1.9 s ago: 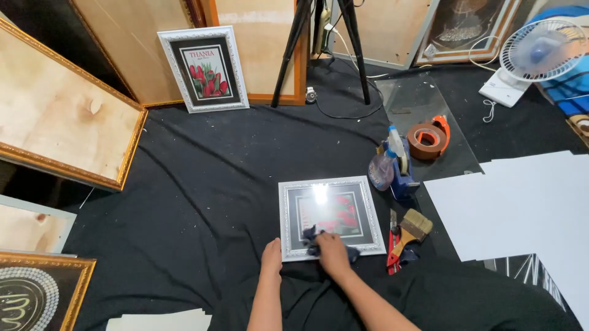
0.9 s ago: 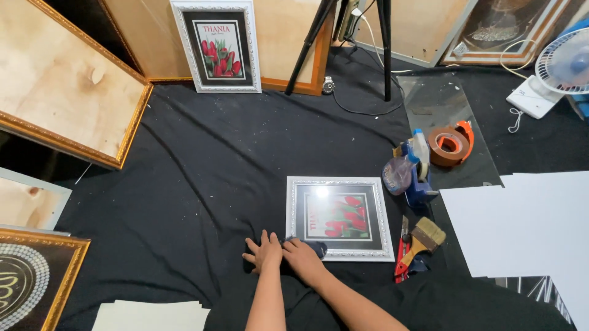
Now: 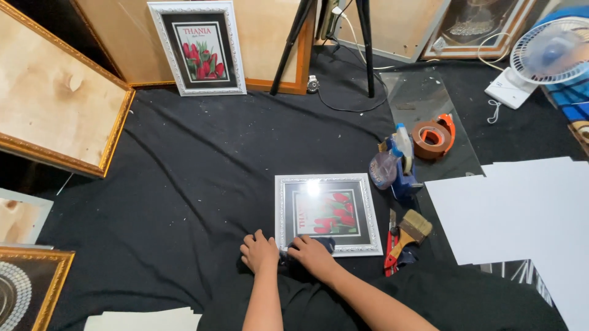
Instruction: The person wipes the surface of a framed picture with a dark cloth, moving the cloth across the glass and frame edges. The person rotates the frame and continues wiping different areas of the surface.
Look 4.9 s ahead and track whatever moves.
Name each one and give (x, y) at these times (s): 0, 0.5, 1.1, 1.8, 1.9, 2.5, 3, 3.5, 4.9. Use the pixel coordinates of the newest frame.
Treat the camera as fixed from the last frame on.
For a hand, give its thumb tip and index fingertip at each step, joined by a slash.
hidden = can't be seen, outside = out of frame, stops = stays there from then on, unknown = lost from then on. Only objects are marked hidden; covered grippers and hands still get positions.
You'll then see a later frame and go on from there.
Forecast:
dark wiping cloth: (318, 246) (361, 253) (324, 246) (353, 233) (329, 237) (354, 221) (339, 234) (286, 201) (271, 187)
left hand: (270, 238)/(258, 231) (292, 256)/(271, 227) (274, 228)/(275, 229) (283, 247)/(274, 232) (283, 247)/(274, 232) (281, 247)/(272, 227) (293, 268)/(263, 228) (301, 264)/(263, 227) (300, 260)/(262, 228)
right hand: (304, 255)/(294, 252) (368, 251)/(368, 251) (295, 250)/(298, 248) (349, 235)/(350, 225) (320, 243)/(316, 230) (362, 226)/(361, 210) (333, 246)/(329, 230) (291, 200)/(288, 190) (280, 184)/(274, 176)

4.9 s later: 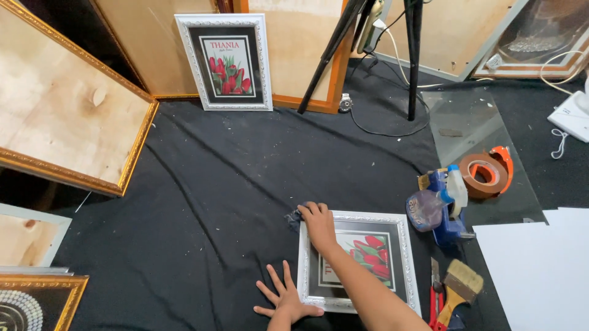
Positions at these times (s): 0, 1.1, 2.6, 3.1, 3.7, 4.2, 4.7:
dark wiping cloth: (294, 218) (345, 213) (389, 211) (313, 217) (380, 209) (319, 215) (389, 213)
right hand: (305, 215)/(299, 206) (349, 219)/(343, 207) (392, 216)/(391, 207) (299, 219)/(291, 211) (381, 220)/(378, 206) (301, 216)/(294, 210) (393, 216)/(393, 207)

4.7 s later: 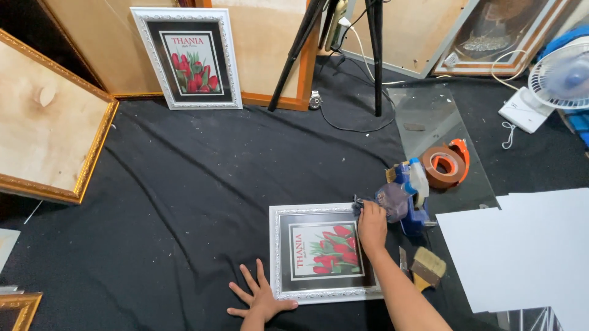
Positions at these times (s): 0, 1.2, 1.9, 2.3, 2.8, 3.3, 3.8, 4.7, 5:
dark wiping cloth: (360, 207) (369, 252) (367, 223) (377, 280) (337, 297) (317, 290) (350, 296) (271, 247) (275, 259)
left hand: (298, 304)/(256, 263) (300, 303)/(257, 263) (300, 302)/(257, 262) (299, 304)/(256, 262) (278, 274)/(257, 262) (270, 274)/(256, 262) (272, 274)/(257, 262) (271, 267)/(256, 260) (290, 292)/(256, 261)
right hand: (363, 210)/(364, 201) (372, 262)/(376, 251) (371, 229)/(375, 219) (383, 288)/(388, 285) (346, 304)/(343, 295) (298, 310)/(296, 303) (359, 297)/(353, 289) (274, 246)/(270, 242) (273, 272)/(272, 273)

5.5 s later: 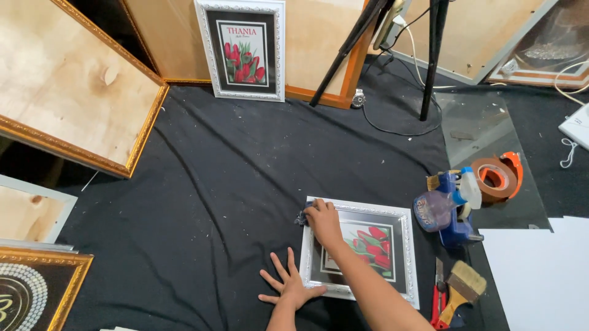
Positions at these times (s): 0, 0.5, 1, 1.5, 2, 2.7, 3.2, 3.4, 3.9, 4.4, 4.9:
dark wiping cloth: (305, 216) (303, 230) (336, 210) (355, 213) (367, 223) (329, 233) (344, 241) (315, 245) (364, 262) (368, 275) (309, 270)
left hand: (326, 288)/(288, 251) (326, 288)/(288, 250) (327, 286)/(287, 251) (328, 286)/(287, 250) (328, 287)/(288, 251) (326, 286)/(287, 250) (327, 287)/(287, 250) (317, 286)/(287, 250) (327, 290)/(286, 250) (327, 293)/(287, 250) (297, 280)/(286, 250)
right hand: (309, 216)/(305, 212) (306, 230)/(304, 227) (342, 220)/(333, 208) (353, 216)/(358, 213) (370, 229)/(365, 223) (330, 242)/(329, 238) (345, 248)/(347, 244) (315, 256)/(309, 249) (365, 272)/(364, 266) (368, 285)/(366, 280) (311, 280)/(306, 277)

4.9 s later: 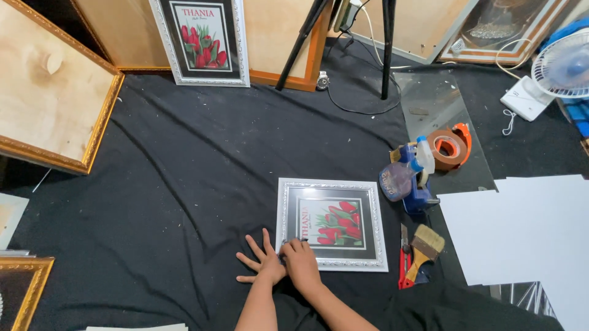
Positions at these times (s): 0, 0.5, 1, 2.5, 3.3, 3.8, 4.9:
dark wiping cloth: (287, 248) (373, 255) (369, 214) (310, 192) (303, 188) (289, 231) (289, 190)
left hand: (276, 259)/(263, 232) (305, 268)/(263, 232) stops
right hand: (290, 258)/(284, 255) (379, 257)/(378, 251) (373, 217)/(374, 212) (314, 194)/(312, 190) (306, 193)/(305, 188) (294, 235)/(293, 233) (295, 195)/(293, 191)

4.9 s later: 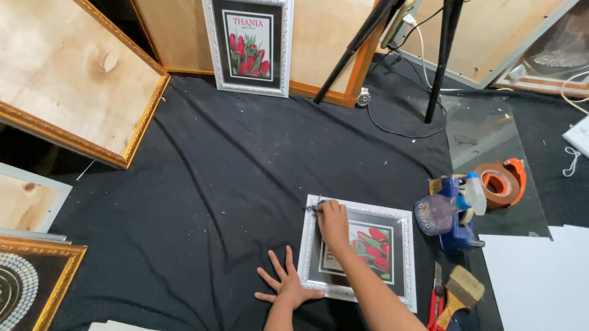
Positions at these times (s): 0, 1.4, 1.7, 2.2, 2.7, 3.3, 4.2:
dark wiping cloth: (316, 208) (376, 286) (313, 281) (325, 279) (378, 293) (306, 262) (304, 243)
left hand: (323, 291)/(286, 249) (324, 294)/(285, 249) (321, 291)/(285, 248) (321, 294)/(284, 248) (324, 294)/(284, 248) (306, 287)/(285, 248) (313, 291)/(285, 249)
right hand: (321, 213)/(320, 209) (379, 291)/(377, 288) (317, 283)/(315, 285) (329, 286)/(326, 283) (387, 291)/(382, 285) (310, 268)/(310, 262) (308, 249)/(306, 244)

